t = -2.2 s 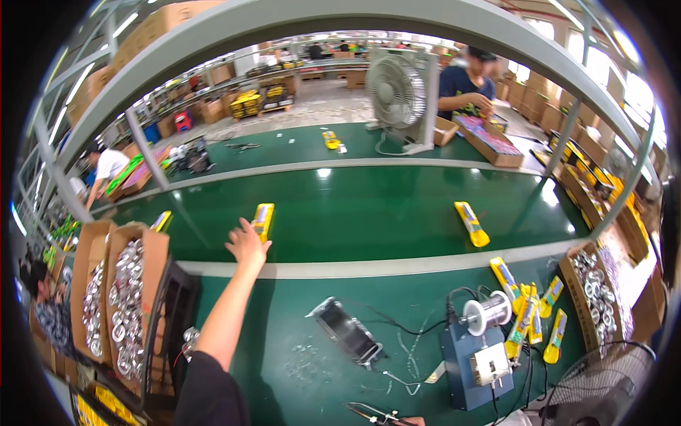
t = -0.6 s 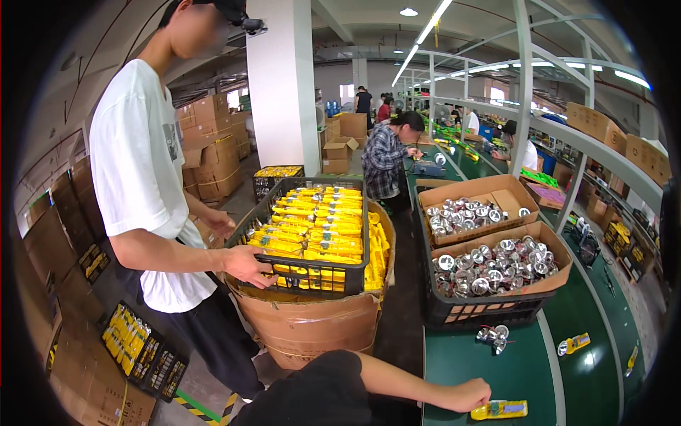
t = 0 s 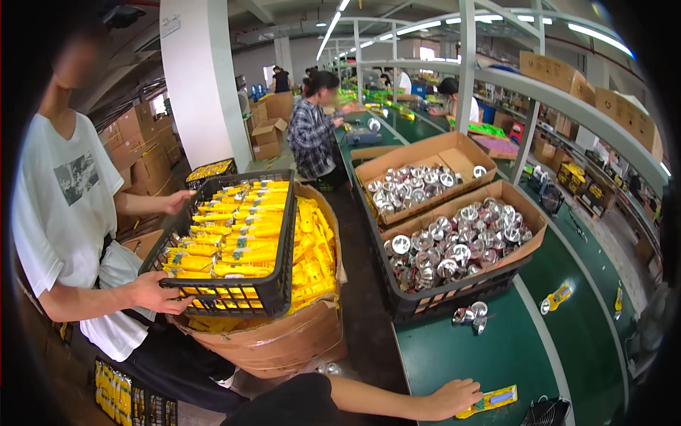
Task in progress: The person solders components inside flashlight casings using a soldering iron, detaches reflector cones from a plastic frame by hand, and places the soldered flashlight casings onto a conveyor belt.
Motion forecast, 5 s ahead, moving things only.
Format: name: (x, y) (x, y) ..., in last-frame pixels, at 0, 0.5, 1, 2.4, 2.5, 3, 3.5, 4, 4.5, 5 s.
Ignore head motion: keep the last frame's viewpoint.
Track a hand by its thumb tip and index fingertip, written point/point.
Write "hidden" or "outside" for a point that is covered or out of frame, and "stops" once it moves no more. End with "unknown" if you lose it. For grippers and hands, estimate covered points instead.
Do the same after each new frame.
silver reflector cone with wires: hidden hidden hidden (449, 380) (443, 391) (440, 402) stops
left hand: (468, 402)/(473, 397) (459, 418)/(465, 410) (462, 350)/(464, 342) (454, 370)/(464, 367) (454, 384)/(460, 379) (453, 406)/(455, 402) stops

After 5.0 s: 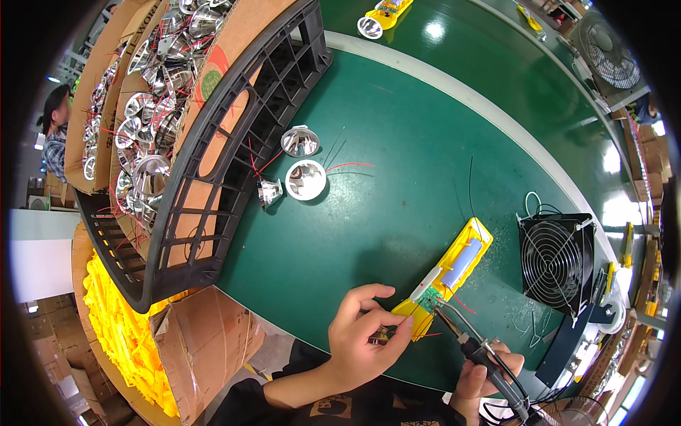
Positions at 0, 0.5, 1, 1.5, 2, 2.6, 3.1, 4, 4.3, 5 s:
yellow flashlight casing: (447, 277) (447, 277) (447, 277) (447, 277) (447, 277) (447, 277) (447, 277) (447, 277) (447, 277) (440, 45)
soldering iron: (484, 360) (504, 364) (503, 378) (503, 378) (490, 361) (487, 359) (488, 360) (506, 366) (504, 375) (493, 371)
left hand: (407, 319)/(400, 320) (404, 317)/(399, 316) (395, 327)/(397, 320) (401, 319)/(400, 317) (406, 322)/(402, 322) (405, 321)/(401, 324) (406, 320)/(401, 323) (404, 317)/(399, 320) (399, 339)/(392, 305) (421, 66)/(405, 43)
right hand: (476, 369)/(497, 353) (507, 374)/(515, 360) (505, 386)/(512, 375) (505, 383)/(510, 373) (488, 372)/(502, 355) (483, 370)/(499, 354) (487, 372)/(502, 355) (510, 378)/(515, 365) (505, 382)/(503, 371) (489, 370)/(494, 368)

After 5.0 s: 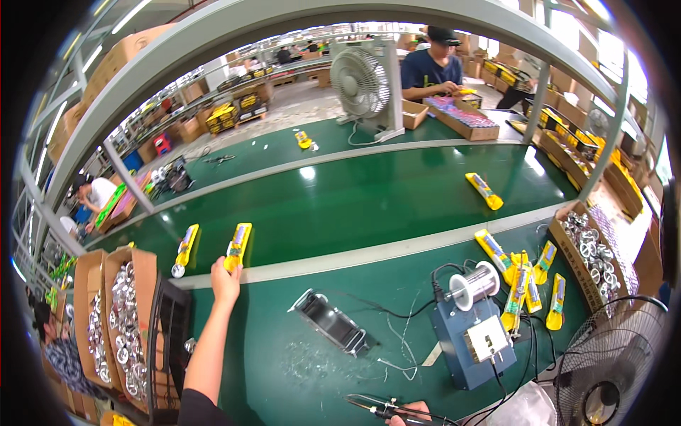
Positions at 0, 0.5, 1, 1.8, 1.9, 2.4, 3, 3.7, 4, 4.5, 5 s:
yellow flashlight casing: (237, 246) (231, 235) (227, 226) stops
yellow flashlight casing: (484, 191) (484, 191) (476, 192) (335, 212) (300, 240) (295, 375) (305, 377) stops
soldering iron: (399, 413) (411, 393) (412, 388) (413, 381) (413, 383) (406, 391) (390, 380) (390, 388) (388, 386) (361, 400) (362, 400)
silver reflector cone with wires: (201, 359) (201, 359) (201, 359) (201, 359) (201, 359) (201, 359) (231, 389) (275, 424) (288, 422) (294, 422) (294, 424)
left hand: (238, 266)/(223, 259) (274, 226)/(266, 204) (485, 212)/(484, 203) (315, 228)/(312, 228) (276, 264)/(272, 264) (289, 402)/(289, 400) (207, 347)/(203, 344) (289, 412)/(288, 409) (299, 409)/(297, 409) (301, 408)/(298, 412) (302, 411)/(299, 416)
right hand: (392, 414)/(397, 411) (414, 395)/(424, 391) (443, 359)/(452, 354) (419, 378)/(429, 372) (413, 385)/(424, 378) (399, 400)/(409, 387) (395, 377)/(384, 372) (386, 385)/(397, 377) (384, 386)/(397, 378) (352, 401)/(371, 389) (353, 403)/(375, 392)

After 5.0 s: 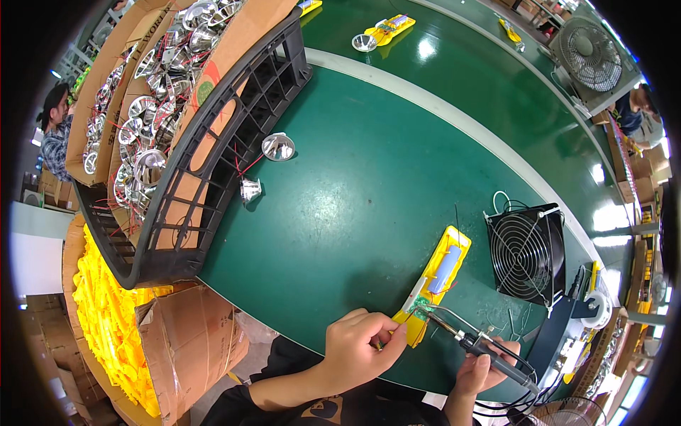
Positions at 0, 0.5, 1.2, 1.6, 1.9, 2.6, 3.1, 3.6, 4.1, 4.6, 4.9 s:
soldering iron: (484, 351) (491, 350) (492, 351) (486, 351) (482, 351) (481, 348) (483, 350) (482, 349) (493, 350) (501, 354) (500, 355)
silver reflector cone with wires: (378, 341) (373, 347) (382, 343) (388, 341) (387, 341) (389, 342) (390, 342) (390, 342) (387, 340) (382, 354) (376, 352)
left hand: (399, 327)/(392, 334) (394, 328)/(392, 325) (394, 339)/(390, 337) (405, 327)/(397, 328) (406, 328)/(397, 329) (406, 329)/(400, 330) (407, 329)/(400, 331) (407, 329)/(400, 331) (405, 328)/(397, 329) (395, 338)/(393, 333) (381, 337)/(368, 330)
right hand: (486, 356)/(492, 346) (500, 358)/(502, 346) (502, 358)/(503, 350) (498, 360)/(499, 349) (487, 357)/(494, 346) (483, 355)/(493, 344) (484, 356)/(494, 344) (486, 355)/(491, 344) (504, 356)/(505, 348) (510, 358)/(510, 347) (510, 360)/(511, 349)

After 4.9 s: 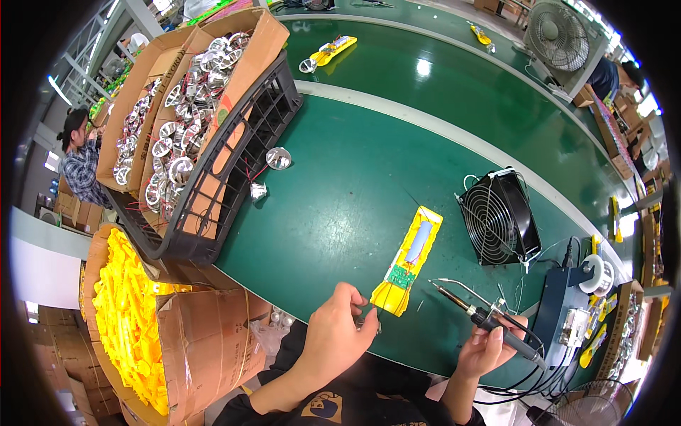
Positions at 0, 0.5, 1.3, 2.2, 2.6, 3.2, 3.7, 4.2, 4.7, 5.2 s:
soldering iron: (492, 324) (493, 321) hidden (504, 361) (497, 347) (497, 335) (472, 319) (468, 315) stops
silver reflector cone with wires: (367, 323) (373, 323) hidden (371, 316) (351, 304) (374, 312) (381, 316) stops
left hand: (373, 312)/(360, 304) (376, 304)/(371, 294) (404, 264)/(406, 257) (376, 288)/(374, 288) (371, 289)/(367, 290) (394, 300)/(387, 301) (394, 301)/(388, 302) (399, 303)/(391, 301) unknown
right hand: (501, 326)/(504, 319) (500, 318)/(510, 308) (374, 211)/(373, 201) (495, 344)/(498, 343) (483, 328)/(490, 328) (497, 328)/(505, 325) (482, 328)/(491, 322) (483, 327)/(490, 321) (472, 325)/(483, 318) (475, 326)/(484, 318)

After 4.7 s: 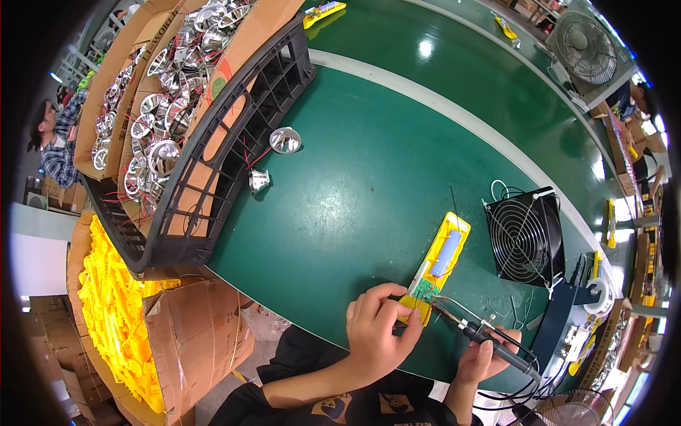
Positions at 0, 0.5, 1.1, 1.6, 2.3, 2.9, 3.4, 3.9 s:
yellow flashlight casing: (436, 268) (436, 268) (436, 268) (434, 264) (329, 215) (385, 61) (421, 49) (423, 35)
soldering iron: (488, 340) (488, 338) (516, 338) (512, 344) (465, 242) (446, 206) (451, 225) (451, 225)
silver reflector cone with wires: (399, 327) (399, 327) (401, 323) (378, 306) hidden hidden hidden (393, 58)
right hand: (487, 341)/(495, 332) (489, 341)/(496, 332) (526, 341)/(522, 327) (525, 339)/(514, 331) (492, 260)/(474, 250) (460, 242)/(440, 240) (440, 368)/(437, 369) (395, 353)/(418, 357)

